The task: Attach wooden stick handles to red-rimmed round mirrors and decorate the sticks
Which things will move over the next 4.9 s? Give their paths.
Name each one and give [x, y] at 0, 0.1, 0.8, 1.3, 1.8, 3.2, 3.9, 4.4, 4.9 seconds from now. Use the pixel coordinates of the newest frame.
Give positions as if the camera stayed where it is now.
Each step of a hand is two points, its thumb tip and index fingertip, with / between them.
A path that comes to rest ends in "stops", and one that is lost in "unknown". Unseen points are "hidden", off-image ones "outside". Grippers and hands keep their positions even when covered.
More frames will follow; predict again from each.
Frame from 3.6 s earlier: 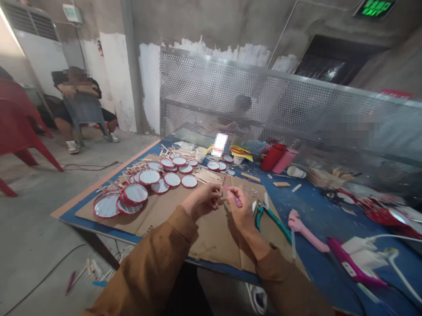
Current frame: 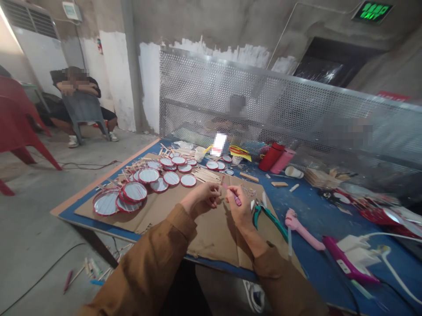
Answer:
right hand: [228, 190]/[226, 191] [227, 191]/[225, 191] [228, 191]/[226, 191] [228, 191]/[226, 193] [227, 191]/[225, 192] [226, 191]/[225, 191] [228, 190]/[227, 191] [230, 191]/[228, 191] [245, 193]/[240, 190]

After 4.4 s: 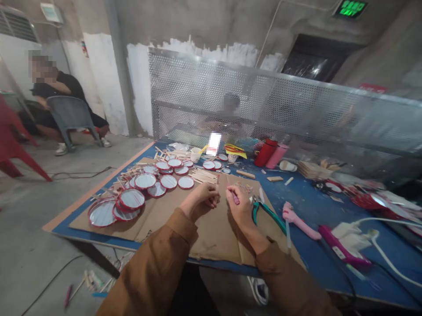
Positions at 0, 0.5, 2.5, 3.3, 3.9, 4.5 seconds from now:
pink marker: [235, 198] hidden hidden hidden [250, 190] [250, 190]
white marker with red end: [251, 200] [251, 200] [251, 200] [251, 200] [232, 193] [230, 197]
right hand: [228, 191]/[226, 191] [243, 191]/[237, 189] unknown

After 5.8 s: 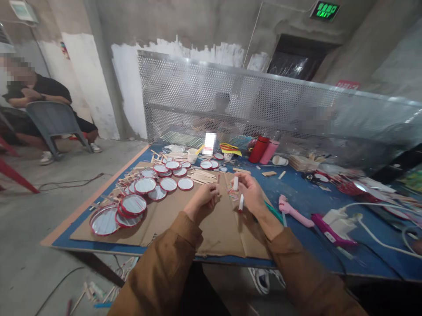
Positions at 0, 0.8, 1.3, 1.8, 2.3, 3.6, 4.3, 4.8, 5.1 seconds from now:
white marker: [236, 183] [229, 196] [227, 196] [228, 195] [228, 197] [227, 197] [232, 197] [227, 197] [227, 198]
right hand: [235, 181]/[234, 175] [222, 190]/[222, 191] [220, 190]/[220, 191] [221, 190]/[220, 190] [221, 191]/[220, 192] [220, 191]/[219, 192] [227, 190]/[225, 191] [220, 192]/[219, 192] [219, 192]/[219, 192]

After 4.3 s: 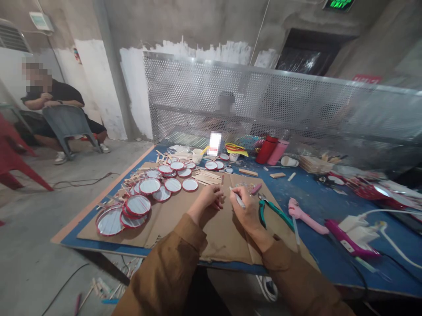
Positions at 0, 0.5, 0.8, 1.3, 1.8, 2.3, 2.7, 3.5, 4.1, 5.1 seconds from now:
white marker: [239, 199] [233, 200] stops
right hand: [233, 192]/[231, 193] [225, 194]/[225, 194] stops

